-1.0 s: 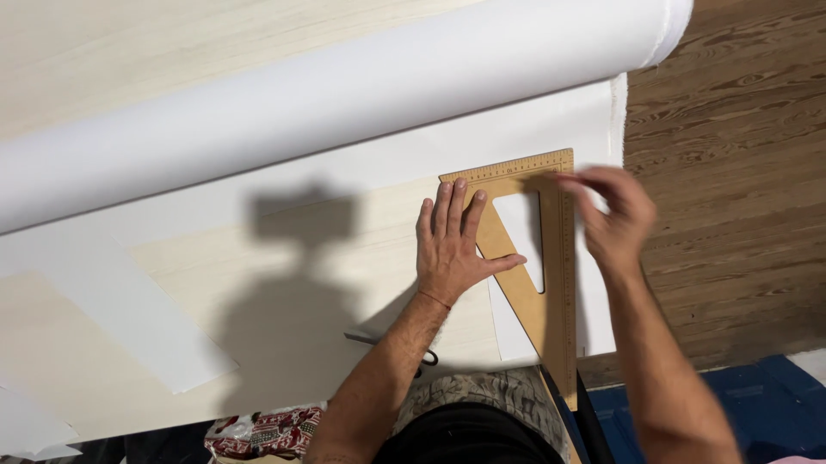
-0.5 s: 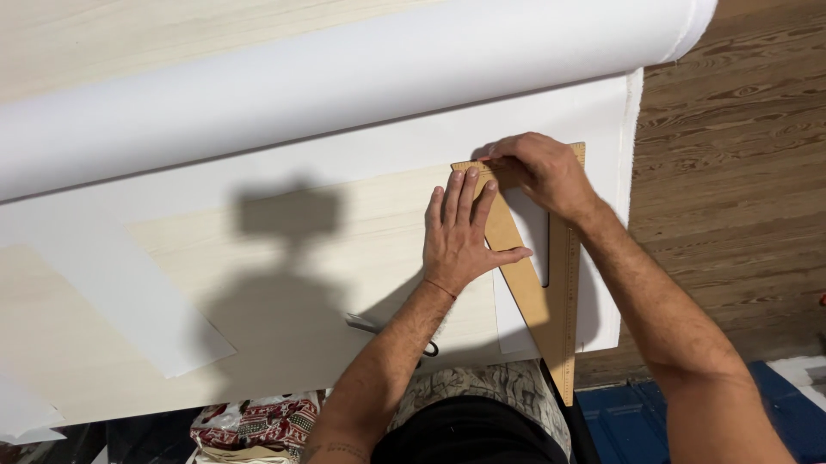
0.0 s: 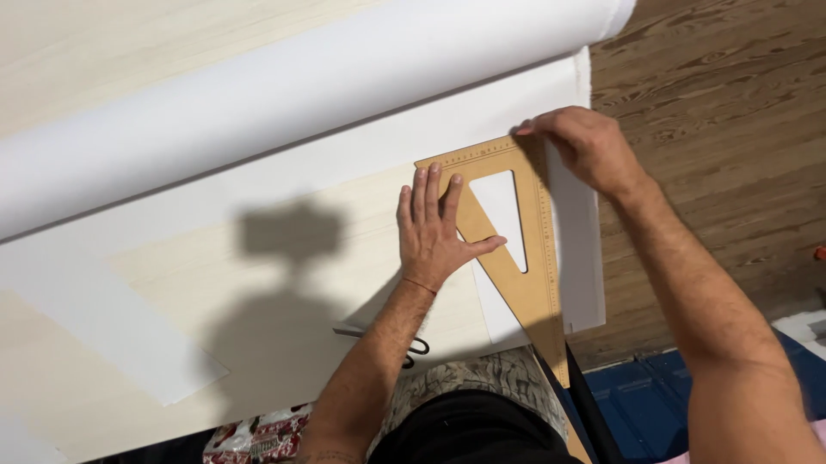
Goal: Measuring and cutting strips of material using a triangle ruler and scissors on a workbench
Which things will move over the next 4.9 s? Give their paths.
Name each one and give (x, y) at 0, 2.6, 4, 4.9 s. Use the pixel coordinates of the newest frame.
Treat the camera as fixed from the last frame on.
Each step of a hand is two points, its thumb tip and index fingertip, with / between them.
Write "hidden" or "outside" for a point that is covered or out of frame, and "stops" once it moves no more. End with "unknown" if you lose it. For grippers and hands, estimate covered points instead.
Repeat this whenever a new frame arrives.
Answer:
wooden triangle ruler: (521, 238) (521, 238) (362, 349) (179, 338)
red tailor's chalk: (521, 130) hidden (484, 390) (414, 240)
black-handled scissors: (395, 343) (395, 343) (395, 343) (399, 315)
left hand: (507, 238)/(459, 174) (519, 226)/(464, 172) (428, 389)/(434, 382) (271, 349)/(235, 363)

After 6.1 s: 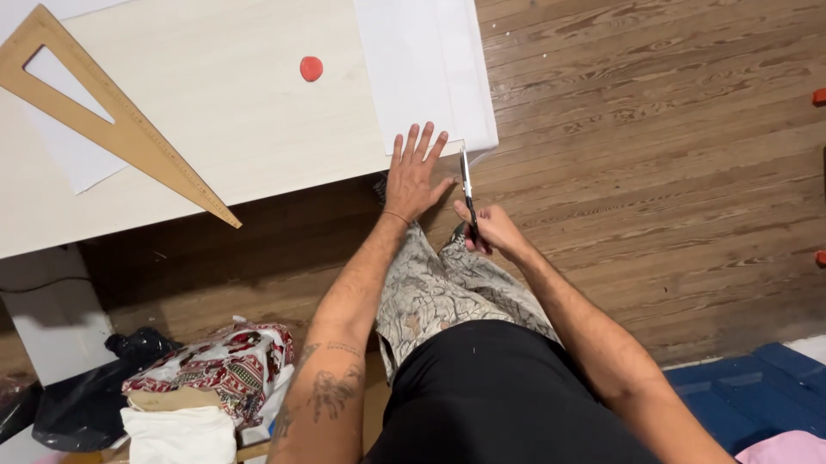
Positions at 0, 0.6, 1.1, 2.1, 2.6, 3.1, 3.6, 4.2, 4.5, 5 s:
black-handled scissors: (467, 196) (466, 183) (467, 180) (460, 169) (458, 155) (456, 139) (454, 119) (445, 87) (446, 76) (440, 50)
left hand: (454, 181)/(447, 134) (450, 179)/(448, 138) (455, 179)/(452, 137) (449, 182)/(452, 139) (447, 176)/(450, 136) (446, 172)/(450, 133) (449, 167)/(447, 138) (442, 172)/(444, 146) stops
right hand: (457, 205)/(468, 237) (452, 197)/(468, 227) (454, 202)/(471, 227) (447, 185)/(462, 214) (446, 176)/(459, 200) (444, 161)/(457, 183) (443, 143)/(453, 163) (432, 104)/(451, 136) (436, 102)/(448, 123) (424, 65)/(445, 97)

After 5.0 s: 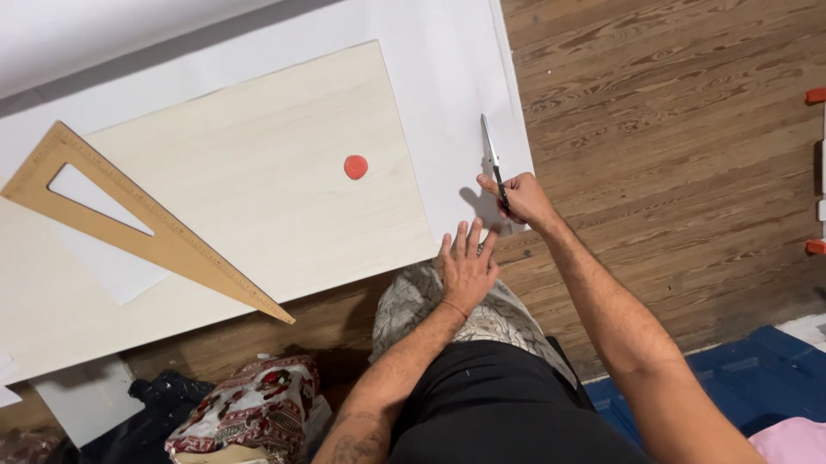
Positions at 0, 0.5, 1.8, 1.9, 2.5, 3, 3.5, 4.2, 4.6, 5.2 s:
black-handled scissors: (496, 164) (490, 140) (478, 63) (477, 60) (534, 67) outside outside outside outside outside
white fabric strip: (449, 137) (449, 137) (449, 137) (449, 137) (449, 137) (445, 124) (447, 124) (457, 122) (461, 114) (460, 109)
left hand: (489, 259)/(498, 228) (495, 265)/(497, 229) (505, 263)/(497, 224) (505, 264)/(497, 223) (500, 225)/(486, 176) (482, 186)/(479, 176) (483, 197)/(486, 183) (495, 190)/(495, 182) (495, 191)/(496, 181) (492, 200)/(490, 191)
right hand: (480, 178)/(502, 208) (470, 154)/(494, 189) (459, 78)/(484, 113) (458, 72)/(482, 110) (533, 99)/(554, 112) (575, 2)/outside outside outside outside outside

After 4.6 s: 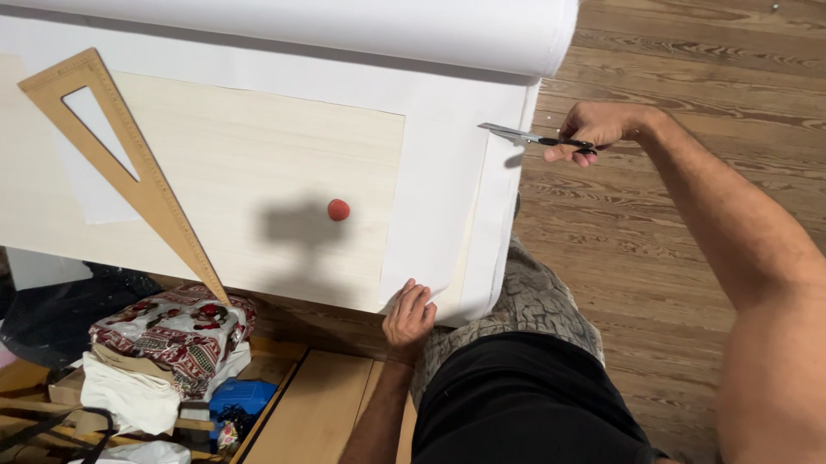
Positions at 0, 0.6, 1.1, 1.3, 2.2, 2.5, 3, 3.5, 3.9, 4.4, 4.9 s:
black-handled scissors: (537, 139) (532, 144) (531, 133) (531, 129) (532, 130) (533, 128) (534, 129) (534, 129) (523, 129) (513, 126) (495, 125)
left hand: (426, 298)/(430, 291) (419, 305)/(421, 297) (429, 304)/(426, 293) (422, 302)/(426, 290) (444, 285)/(433, 277) (494, 225)/(474, 169) (498, 238)/(478, 172) stops
right hand: (547, 158)/(569, 160) (539, 146)/(560, 166) (540, 152)/(567, 154) (547, 149)/(569, 148) (549, 156)/(574, 148) (551, 156)/(575, 148) (550, 159)/(576, 151) (552, 160)/(578, 150) (539, 159)/(565, 150) (531, 151)/(550, 146) (512, 155)/(541, 145)

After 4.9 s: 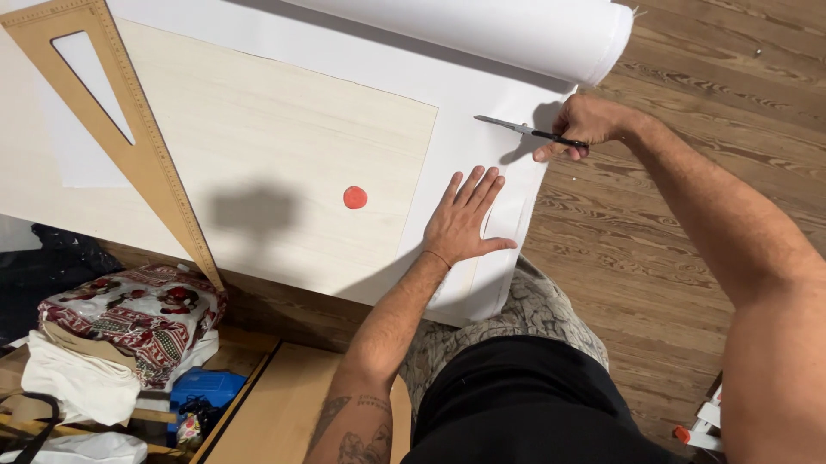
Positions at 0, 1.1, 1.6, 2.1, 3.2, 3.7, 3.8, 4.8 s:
wooden triangle ruler: (126, 131) (126, 131) (126, 131) (126, 131) (126, 131) (126, 131) (126, 131) (269, 185)
black-handled scissors: (529, 130) (498, 119) (479, 111) (557, 192) (475, 232) (480, 238) stops
white fabric strip: (454, 210) (454, 210) (454, 210) (418, 219) (362, 336) outside (47, 413) outside
left hand: (517, 247)/(504, 176) (514, 249)/(500, 176) (512, 248)/(499, 176) (479, 250)/(457, 183) (325, 404)/(326, 387) outside outside outside
right hand: (540, 162)/(568, 155) (507, 149)/(533, 143) (488, 138)/(513, 136) (564, 237)/(578, 230) (466, 271)/(471, 272) (280, 300)/(294, 312) (213, 272)/(234, 248) (257, 266)/(289, 240)

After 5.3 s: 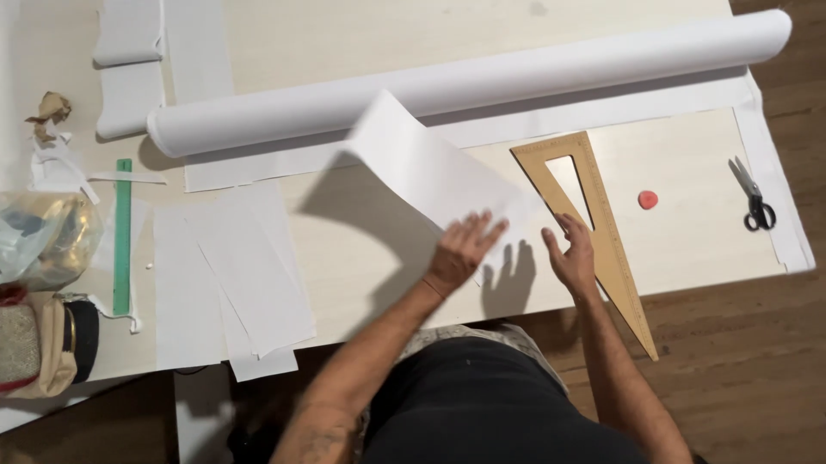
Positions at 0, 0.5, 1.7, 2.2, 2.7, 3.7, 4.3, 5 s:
white fabric strip: (432, 174) (451, 225) (430, 236) (430, 236) (430, 236) (430, 236) (418, 244) (404, 259)
white fabric strip: (475, 219) (452, 228) (414, 247) (414, 247) (414, 247) hidden hidden hidden
stack of white fabric strips: (252, 273) (252, 273) (252, 273) (278, 263) (271, 289) (393, 247) (401, 245) (394, 263)
left hand: (492, 235)/(509, 223) (502, 318)/(486, 286) (371, 304)/(340, 296) (297, 330)/(257, 318) (282, 328)/(244, 329) (385, 275)/(361, 256) (407, 333)/(415, 311) (399, 338)/(406, 324)
right hand: (545, 232)/(559, 215) (494, 253)/(501, 240) (434, 278)/(444, 266) (320, 306)/(330, 281) (325, 339)/(330, 312) (425, 303)/(433, 299) (422, 180)/(425, 149) (422, 199)/(436, 212)

